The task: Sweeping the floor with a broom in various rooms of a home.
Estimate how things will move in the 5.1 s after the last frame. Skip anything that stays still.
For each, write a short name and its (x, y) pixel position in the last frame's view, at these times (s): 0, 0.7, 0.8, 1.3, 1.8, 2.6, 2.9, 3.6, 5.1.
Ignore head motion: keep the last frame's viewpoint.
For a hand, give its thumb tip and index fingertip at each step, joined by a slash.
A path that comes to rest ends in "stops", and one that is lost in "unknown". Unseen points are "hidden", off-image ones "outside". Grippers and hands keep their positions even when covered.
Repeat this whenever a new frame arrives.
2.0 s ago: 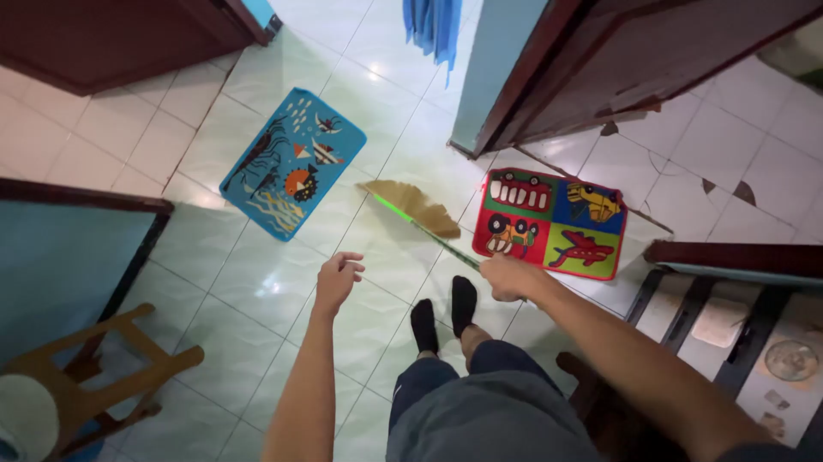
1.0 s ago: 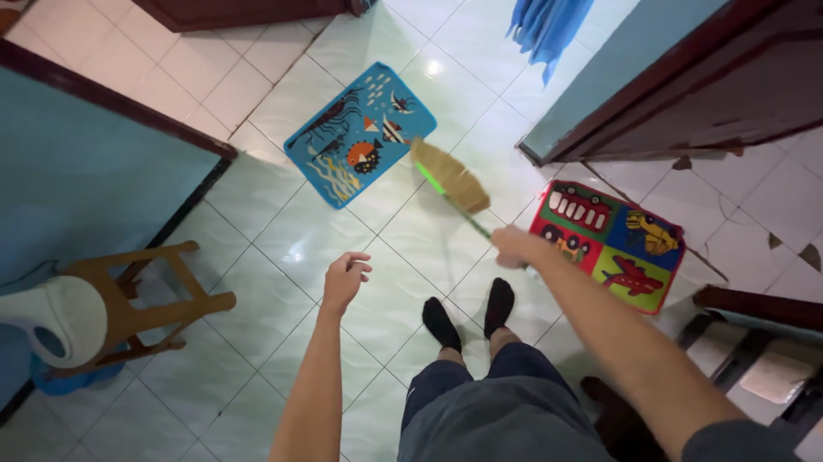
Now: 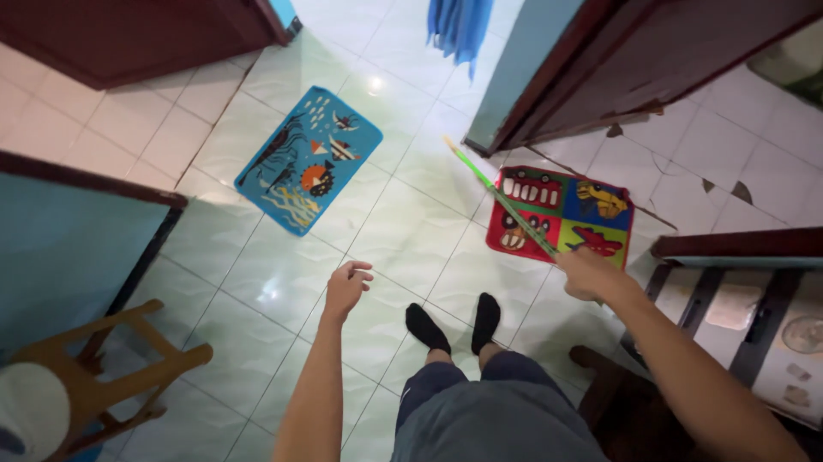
straw broom with green handle: (495, 191) (599, 193) (567, 195) (500, 208) (521, 177) (402, 276) (405, 237) (470, 170) (415, 186)
left hand: (361, 274)/(369, 268) (411, 257)/(421, 252) (416, 259)/(426, 253) (430, 265)/(439, 258) (423, 277)/(432, 268) (371, 357)/(373, 346) (370, 349)/(373, 337) (383, 344)/(384, 332) (340, 408)/(343, 394)
right hand: (575, 276)/(561, 266) (633, 255)/(626, 249) (621, 257)/(615, 257) (602, 275)/(583, 268) (588, 260)/(582, 248) (492, 299)/(490, 296) (535, 258)/(510, 254) (532, 205)/(535, 195) (498, 233)/(495, 221)

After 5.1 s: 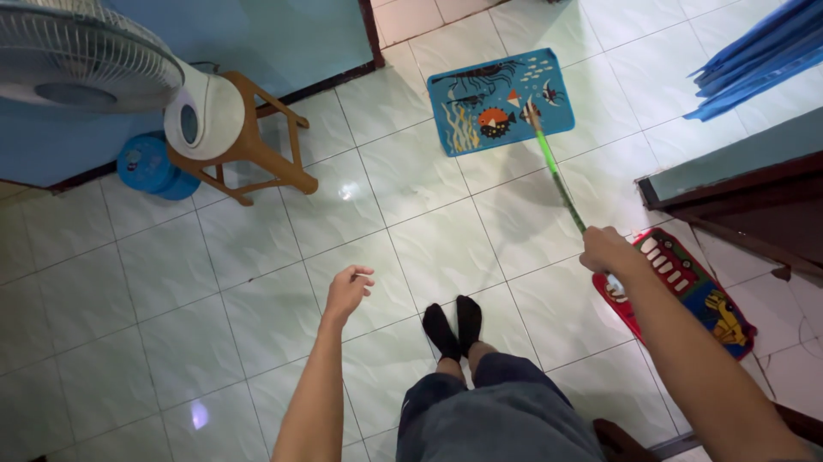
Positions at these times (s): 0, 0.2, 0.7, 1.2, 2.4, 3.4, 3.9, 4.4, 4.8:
straw broom with green handle: (553, 168) (534, 187) (422, 213) (412, 198) (337, 244) (415, 210) (301, 262) (297, 239) (416, 226)
left hand: (363, 279)/(370, 272) (362, 283)/(369, 276) (348, 295)/(354, 287) (336, 299)/(344, 290) (294, 300)/(302, 292) (267, 302)/(274, 294) (215, 325)/(227, 315) (207, 333)/(220, 323) (204, 333)/(216, 323)
right hand: (588, 255)/(592, 246) (557, 248)/(563, 244) (474, 262)/(475, 258) (511, 263)/(494, 252) (415, 285)/(411, 286) (458, 253)/(464, 251) (350, 314)/(355, 311) (381, 312)/(378, 299) (436, 281)/(442, 276)

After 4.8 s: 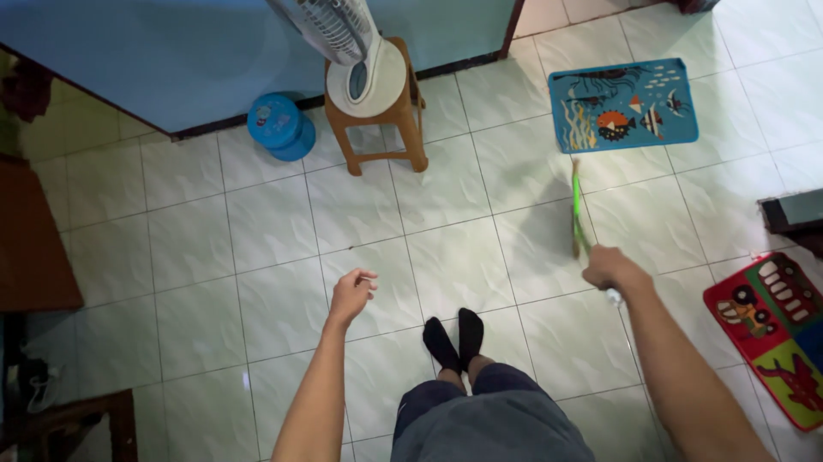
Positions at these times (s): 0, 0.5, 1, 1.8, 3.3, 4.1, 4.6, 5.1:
straw broom with green handle: (577, 216) (453, 242) (381, 253) (481, 254) (285, 218) (283, 252) (202, 204) (293, 179)
left hand: (366, 283)/(375, 276) (340, 291)/(347, 283) (307, 292)/(314, 284) (289, 301)/(299, 294) (173, 285)/(184, 277) (152, 278)/(164, 271) (153, 255)/(164, 249) (150, 230)/(161, 228)
right hand: (594, 271)/(596, 268) (468, 294)/(472, 294) (433, 293)/(429, 288) (501, 299)/(506, 303) (324, 298)/(332, 288) (285, 304)/(296, 307) (246, 252)/(247, 248) (309, 271)/(316, 268)

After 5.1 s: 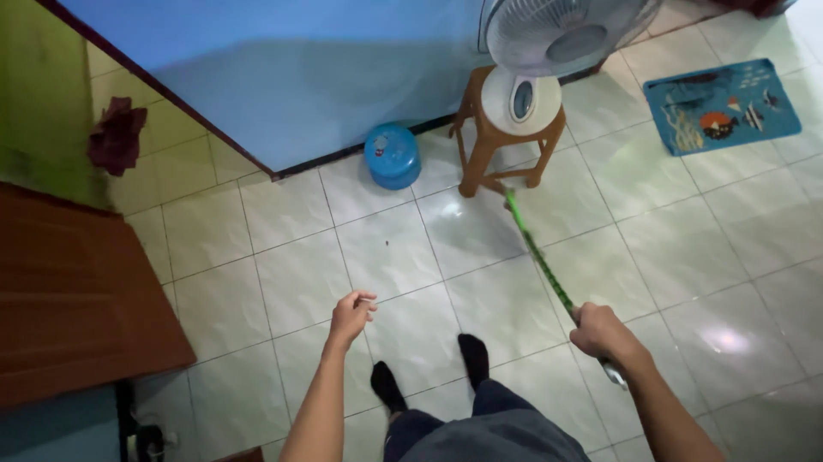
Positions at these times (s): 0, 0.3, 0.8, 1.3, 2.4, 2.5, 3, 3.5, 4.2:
straw broom with green handle: (526, 234) (512, 286) (374, 274) (397, 239) (273, 224) (265, 217) (320, 196) (297, 220) (155, 173)
left hand: (367, 302)/(374, 297) (343, 307)/(351, 301) (291, 320)/(300, 313) (270, 314)/(279, 306) (202, 272)/(212, 266) (197, 269)/(207, 264) (185, 256)/(194, 251) (168, 246)/(177, 242) (109, 227)/(118, 224)
right hand: (577, 330)/(575, 325) (532, 338)/(542, 339) (405, 318)/(406, 326) (448, 312)/(446, 307) (308, 258)/(310, 265) (305, 251)/(306, 258) (337, 248)/(345, 248) (294, 255)/(302, 261) (188, 207)/(195, 214)

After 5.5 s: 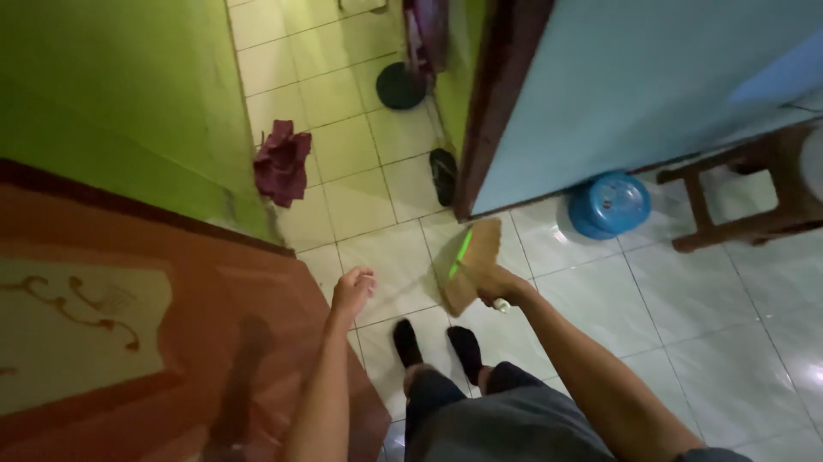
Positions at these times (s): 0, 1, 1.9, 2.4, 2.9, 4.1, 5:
straw broom with green handle: (465, 263) (456, 233) (428, 181) (381, 103) (427, 165) (356, 140) (377, 130)
left hand: (368, 280)/(374, 275) (341, 221)/(350, 219) (331, 213)/(339, 210) (328, 205)/(336, 202) (328, 185)/(337, 184) (328, 139)/(336, 140) (344, 150)/(348, 148)
right hand: (488, 296)/(481, 294) (494, 265)/(506, 276) (430, 191)/(435, 195) (434, 172)/(436, 178) (460, 177)/(469, 185) (450, 118)/(447, 125) (472, 79)/(458, 88)

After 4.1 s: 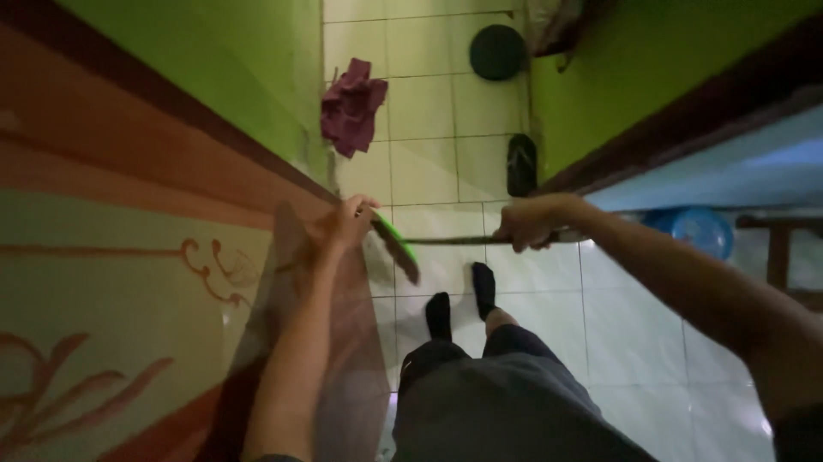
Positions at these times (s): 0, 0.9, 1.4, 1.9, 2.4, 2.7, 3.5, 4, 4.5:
straw broom with green handle: (405, 241) (423, 202) (471, 144) (410, 160) (466, 145) (483, 50) (507, 179) (581, 278) (763, 414)
left hand: (369, 207)/(376, 206) (382, 216)/(387, 211) (379, 218)/(385, 217) (374, 215)/(379, 212) (371, 225)/(376, 219) (370, 218)/(379, 213) (443, 175)/(447, 176) (551, 199)/(556, 202) (748, 271)/(754, 276)
right hand: (517, 250)/(510, 252) (544, 179)/(524, 179) (531, 175)/(516, 172) (533, 143)/(523, 138) (533, 143)/(528, 136) (539, 143)/(538, 137) (598, 252)/(584, 236) (720, 355)/(679, 347) outside

